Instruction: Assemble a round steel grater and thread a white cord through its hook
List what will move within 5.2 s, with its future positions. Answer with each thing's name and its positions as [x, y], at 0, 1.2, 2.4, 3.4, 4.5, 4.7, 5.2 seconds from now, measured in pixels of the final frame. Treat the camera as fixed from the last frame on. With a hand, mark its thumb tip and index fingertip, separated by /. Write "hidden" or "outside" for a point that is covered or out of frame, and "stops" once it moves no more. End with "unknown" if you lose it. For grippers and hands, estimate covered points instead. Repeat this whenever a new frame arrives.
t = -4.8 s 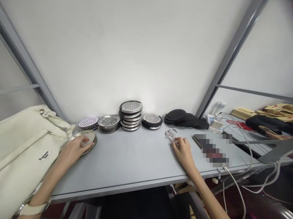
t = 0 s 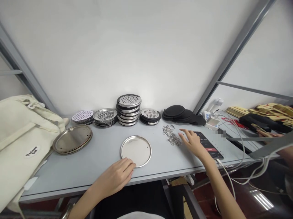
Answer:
lilac perforated disc: [83, 115] [83, 115] [84, 110] [140, 150] [135, 146] stops
right hand: [181, 135]/[180, 131] [176, 142]/[172, 135] [164, 149]/[160, 141] [151, 146]/[145, 142] [145, 158]/[139, 151] [143, 163]/[137, 155] [142, 162]/[135, 150]

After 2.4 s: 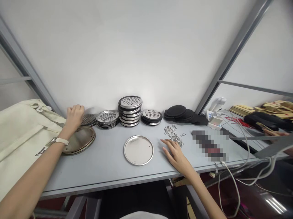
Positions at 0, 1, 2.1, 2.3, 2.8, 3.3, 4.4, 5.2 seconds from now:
lilac perforated disc: [87, 112] [141, 150] [137, 146] stops
left hand: [86, 111]/[84, 111] [130, 161]/[137, 157] [128, 162]/[128, 149] [129, 163]/[129, 152] [129, 162]/[131, 151] [130, 162]/[130, 152] [130, 162]/[133, 153] [130, 162]/[135, 151]
right hand: [165, 149]/[161, 141] [152, 146]/[146, 142] [147, 158]/[140, 151] [145, 162]/[138, 155] [143, 161]/[137, 150] [149, 151]/[146, 147] [148, 151]/[144, 146] [149, 151]/[144, 142]

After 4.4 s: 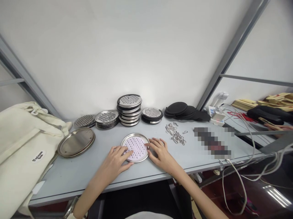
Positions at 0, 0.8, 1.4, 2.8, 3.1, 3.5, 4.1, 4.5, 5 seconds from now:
perforated steel grater lid: [107, 116] [107, 116] [107, 116] [107, 116] [107, 116] [107, 117] [102, 105] [126, 126] [139, 145]
left hand: [131, 163]/[134, 153] [132, 163]/[136, 152] [131, 163]/[136, 150] [122, 154]/[128, 149] [112, 132]/[114, 127] [108, 123]/[109, 122] [103, 119]/[104, 117] [107, 124]/[107, 126] [128, 136]/[126, 140]
right hand: [149, 151]/[145, 146] [150, 151]/[145, 142] [150, 151]/[143, 141] [153, 146]/[146, 145] [153, 146]/[147, 145] [153, 146]/[147, 145] [153, 147]/[147, 141] [154, 144]/[152, 136] [158, 142]/[152, 145]

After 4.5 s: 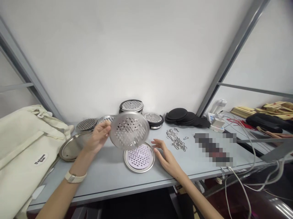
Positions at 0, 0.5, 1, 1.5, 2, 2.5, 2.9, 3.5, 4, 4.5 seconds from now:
perforated steel grater lid: [130, 130] [141, 150] [139, 152] [138, 150] [138, 150] [139, 150] stops
left hand: [112, 128]/[111, 130] [130, 141]/[128, 145] [130, 140]/[128, 143] [130, 140]/[130, 139] [131, 169]/[134, 134] [131, 170]/[136, 136] [133, 150]/[134, 136] [132, 145]/[135, 137] [132, 145]/[136, 137] unknown
right hand: [156, 150]/[154, 141] [160, 148]/[154, 150] [154, 147]/[155, 154] [153, 147]/[154, 153] [146, 168]/[150, 137] [146, 168]/[150, 139] [146, 163]/[149, 139] [154, 147]/[148, 146] stops

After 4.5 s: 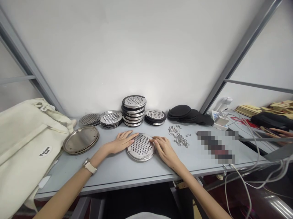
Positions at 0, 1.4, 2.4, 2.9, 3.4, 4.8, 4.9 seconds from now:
small metal hook: hidden hidden [182, 137] [183, 131] [142, 131] [126, 125] [127, 125]
right hand: [156, 142]/[149, 141] [183, 137]/[183, 135] [184, 139]/[181, 135] [184, 134]/[183, 128] [145, 133]/[143, 129] [182, 117]/[181, 114] [183, 117]/[181, 115]

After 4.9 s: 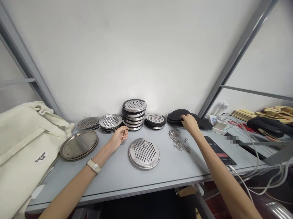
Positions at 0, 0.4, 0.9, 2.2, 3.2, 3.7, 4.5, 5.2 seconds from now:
round steel base plate: [144, 155] [144, 155] [144, 155] [158, 152] [150, 155] [147, 155] stops
perforated steel grater lid: [144, 152] [144, 152] [144, 152] [158, 148] [150, 152] [147, 152] [147, 151] [146, 150]
round black cover: [179, 114] [182, 102] [143, 128] [127, 153] [139, 153] stops
left hand: [127, 129]/[127, 129] [128, 128]/[127, 132] [136, 134]/[134, 135] [123, 141]/[117, 145] [134, 140]/[132, 147] [135, 140]/[132, 147] [136, 142]/[130, 149] [137, 151]/[133, 149]
right hand: [183, 121]/[181, 119] [187, 114]/[186, 112] [138, 145]/[138, 143] [163, 138]/[166, 144] [158, 170]/[156, 143] [153, 168]/[154, 143] [152, 167]/[154, 143] [149, 162]/[152, 142]

